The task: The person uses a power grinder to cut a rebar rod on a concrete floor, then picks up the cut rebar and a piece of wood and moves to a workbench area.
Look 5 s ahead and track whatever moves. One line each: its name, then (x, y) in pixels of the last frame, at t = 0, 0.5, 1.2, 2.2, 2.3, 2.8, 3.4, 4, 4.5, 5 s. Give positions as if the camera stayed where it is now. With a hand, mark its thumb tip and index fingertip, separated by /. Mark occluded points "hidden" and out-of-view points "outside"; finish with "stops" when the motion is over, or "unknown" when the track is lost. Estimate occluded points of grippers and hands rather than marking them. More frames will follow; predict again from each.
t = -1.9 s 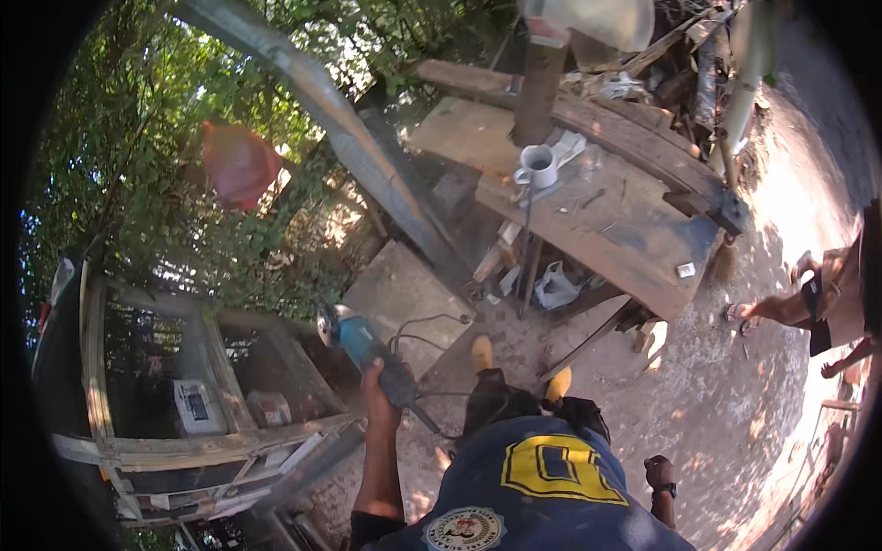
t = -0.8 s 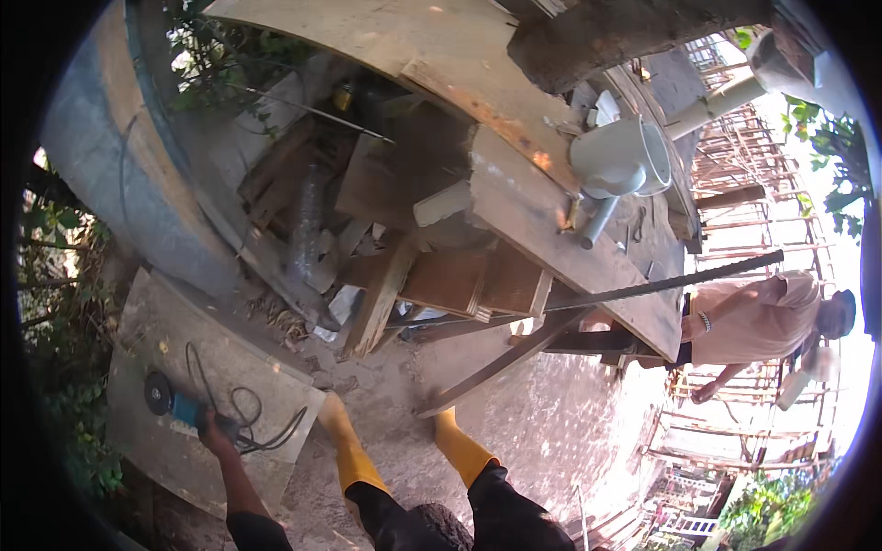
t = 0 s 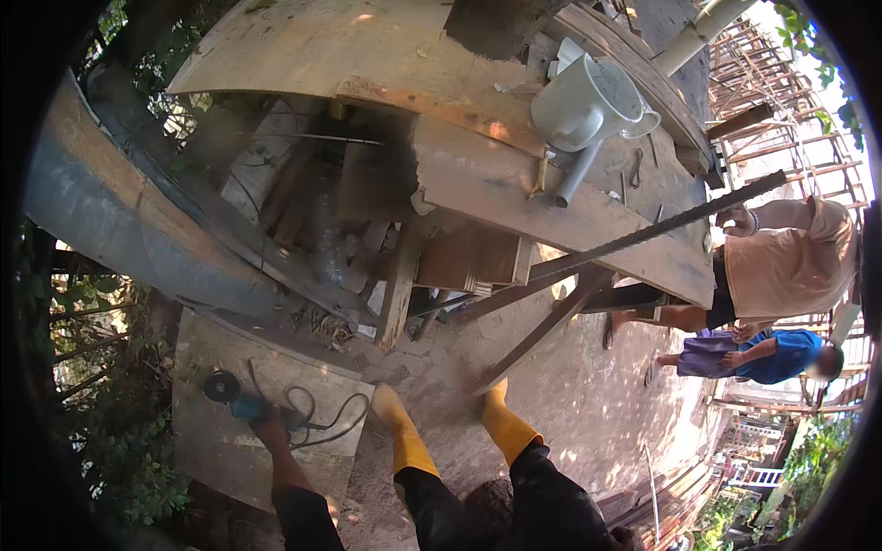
teal angle grinder: (248, 406) (265, 411) (265, 411) (265, 411) (265, 411) hidden hidden hidden hidden hidden
left hand: (274, 405)/(261, 412) (328, 419)/(300, 422) (410, 468)/(396, 465) (647, 368)/(633, 367) (667, 356)/(655, 355) (680, 350)/(671, 353) (690, 306)/(684, 306) (745, 303)/(740, 300) (728, 330)/(724, 329) (729, 334)/(725, 334)
right hand: (589, 527)/(589, 520) (590, 538)/(590, 538) (594, 493)/(589, 497) (741, 425)/(737, 425) (741, 422)/(736, 423) (753, 364)/(748, 365) (709, 383)/(702, 387) (703, 390)/(700, 391) (718, 391)/(716, 392) (719, 392)/(718, 394)

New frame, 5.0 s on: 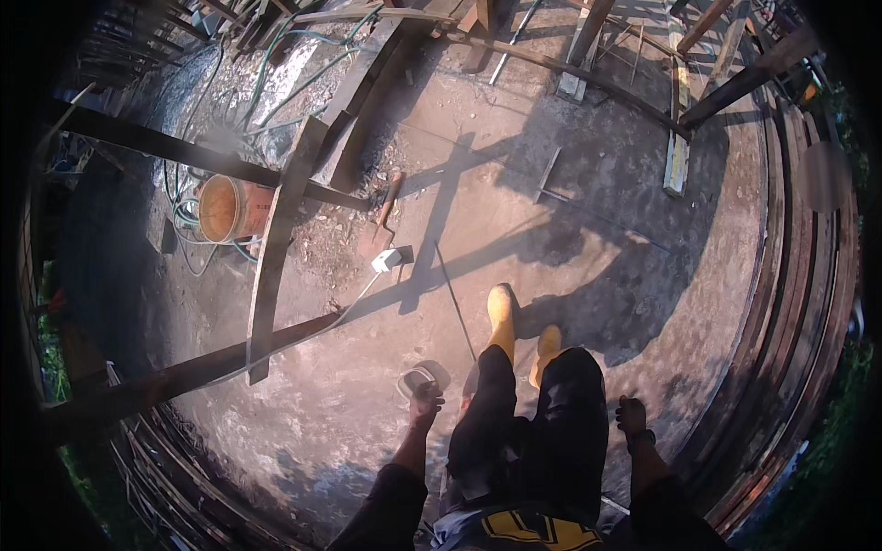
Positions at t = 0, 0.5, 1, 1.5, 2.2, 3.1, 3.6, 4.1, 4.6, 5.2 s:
steel rebar rod: (456, 303) (456, 303) (451, 303) (455, 304) (461, 296) (475, 325) (459, 432) outside outside outside
pair of steel rebar rods: (606, 220) (606, 220) (565, 191) (493, 157) (486, 144) (512, 105) (489, 160) (380, 506) outside outside
left hand: (435, 386)/(436, 385) (467, 340)/(463, 341) (457, 326)/(455, 331) (462, 322)/(460, 327) (482, 313)/(477, 315) (489, 357)/(492, 371) (477, 453)/(479, 455) outside outside outside
right hand: (620, 395)/(620, 400) (622, 246)/(627, 237) (588, 209)/(594, 210) (508, 157)/(507, 149) (505, 163)/(507, 157) (544, 141)/(550, 148) (586, 176)/(608, 166) (488, 443)/(482, 424) outside outside

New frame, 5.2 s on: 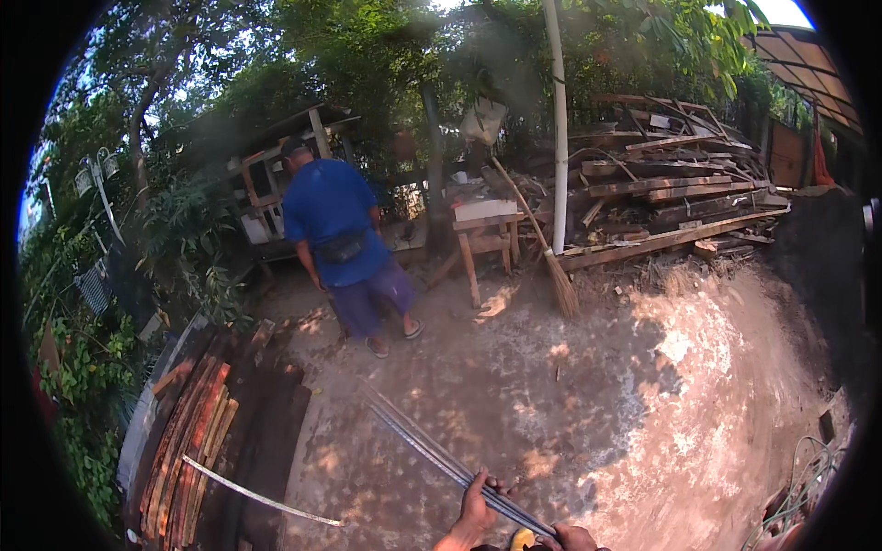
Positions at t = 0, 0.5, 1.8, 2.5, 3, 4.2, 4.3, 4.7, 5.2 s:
steel rebar rod: (458, 471) (454, 308) (440, 233) (471, 223) (467, 217) (544, 177) (543, 180) (521, 187) (500, 185)
pair of steel rebar rods: (455, 475) (451, 283) (446, 217) (475, 213) (473, 204) (536, 152) (535, 155) (518, 160) (494, 158)
straw broom with wooden handle: (537, 231) (537, 231) (516, 225) (560, 216) (583, 215) stops
left hand: (478, 470)/(486, 487) (495, 316)/(492, 333) (455, 249)/(454, 249) (471, 229)/(468, 229) (476, 228)/(475, 229) (546, 167)/(548, 175) (546, 171)/(549, 178) (524, 182)/(527, 187) (505, 182)/(508, 186)
right hand: (542, 541)/(547, 534) (515, 379)/(528, 382) (516, 219)/(520, 217) (557, 207)/(563, 206) (578, 210)/(584, 211) (557, 210)/(558, 216) (562, 215)/(566, 221) (556, 205)/(563, 211) (536, 195)/(540, 199)

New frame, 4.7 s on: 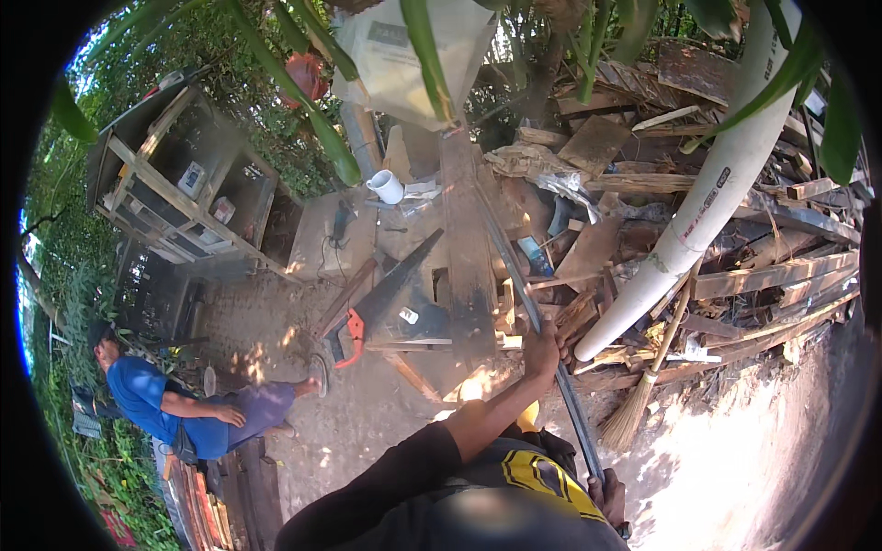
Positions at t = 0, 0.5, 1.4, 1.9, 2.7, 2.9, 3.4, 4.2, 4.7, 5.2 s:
steel rebar rod: (537, 324) (477, 302) (546, 445) (563, 480) (584, 360) (586, 358) (601, 380) (563, 465) (535, 356) (529, 350)
pair of steel rebar rods: (535, 324) (382, 276) (559, 430) (595, 476) (620, 352) (620, 349) (645, 359) (557, 389) stops
left hand: (548, 313)/(554, 331) (493, 293)/(499, 310) (541, 393)/(539, 397) (466, 372)/(469, 373) (398, 425)/(395, 427) (397, 434)/(392, 435) (413, 427)/(409, 429) (441, 404)/(439, 407) (513, 361)/(516, 360) (529, 319)/(536, 308)
right hand: (590, 477)/(599, 484) (549, 451)/(559, 452) (516, 495)/(516, 511) (559, 479)/(554, 487) (592, 359)/(588, 358) (586, 360)/(586, 362) (598, 386)/(592, 383) outside (516, 460)/(520, 459) (511, 445)/(514, 450)

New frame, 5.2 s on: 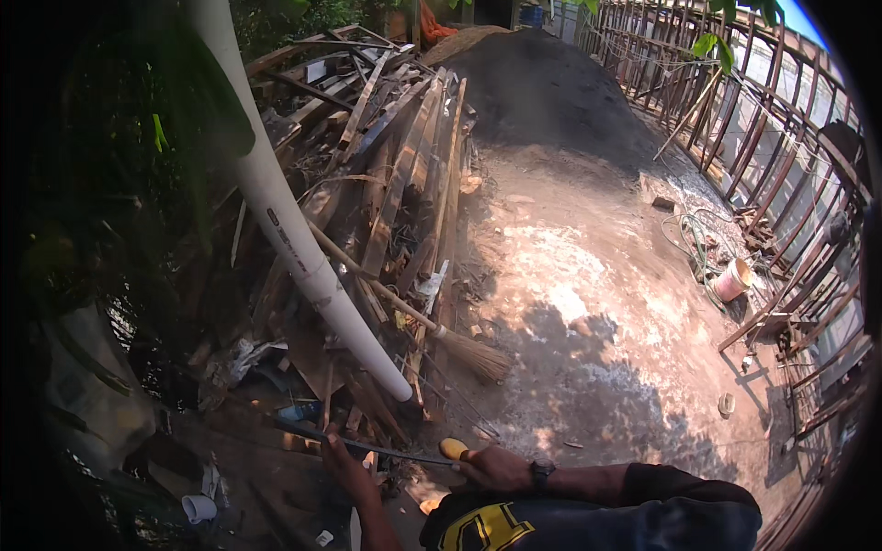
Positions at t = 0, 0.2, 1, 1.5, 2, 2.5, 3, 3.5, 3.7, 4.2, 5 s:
steel rebar rod: (365, 445) (383, 463) (327, 477) (323, 479) (328, 479) (313, 477) (300, 472) (291, 456) (285, 458) (295, 465) (296, 465)
left hand: (335, 438)/(331, 430) (354, 455)/(349, 442) (384, 490)/(381, 481) (375, 513)/(374, 508) (316, 474)/(313, 481) (295, 464)/(300, 474) (282, 456)/(285, 466) (295, 450)/(300, 459) (285, 450)/(288, 460) stops
right hand: (459, 471)/(469, 468) (465, 489)/(466, 483) (410, 505)/(411, 503) (390, 495)/(390, 497) (427, 504)/(418, 499) (396, 509)/(396, 502) (380, 505)/(389, 499) (413, 508)/(416, 498) (396, 506)/(399, 502) (385, 503)/(392, 504) (404, 515)/(391, 507)

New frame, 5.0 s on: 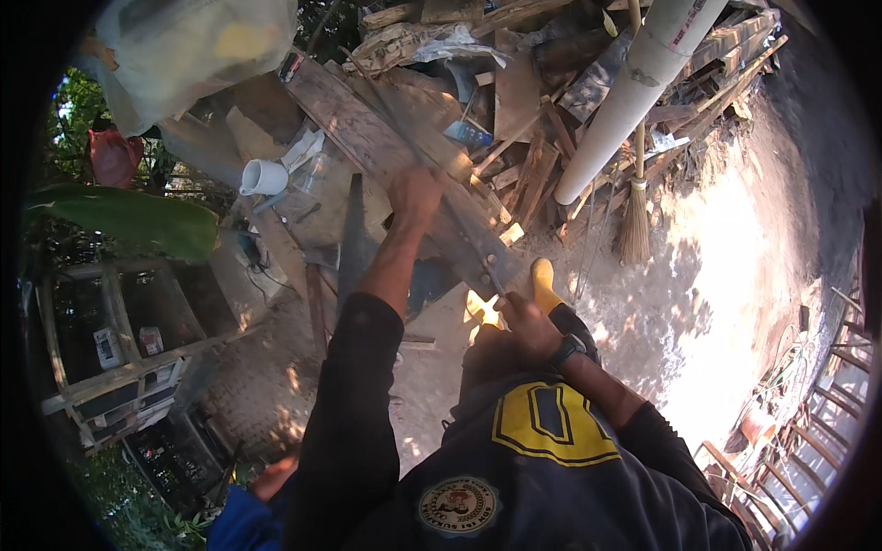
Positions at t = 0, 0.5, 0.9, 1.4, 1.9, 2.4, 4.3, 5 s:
right hand: (503, 324)/(498, 305) (513, 298)/(502, 312) (513, 290)/(498, 304) (510, 294)/(502, 309) (512, 292)/(500, 305) (507, 313)/(504, 302) (505, 291)/(495, 304) (507, 295)/(502, 310)

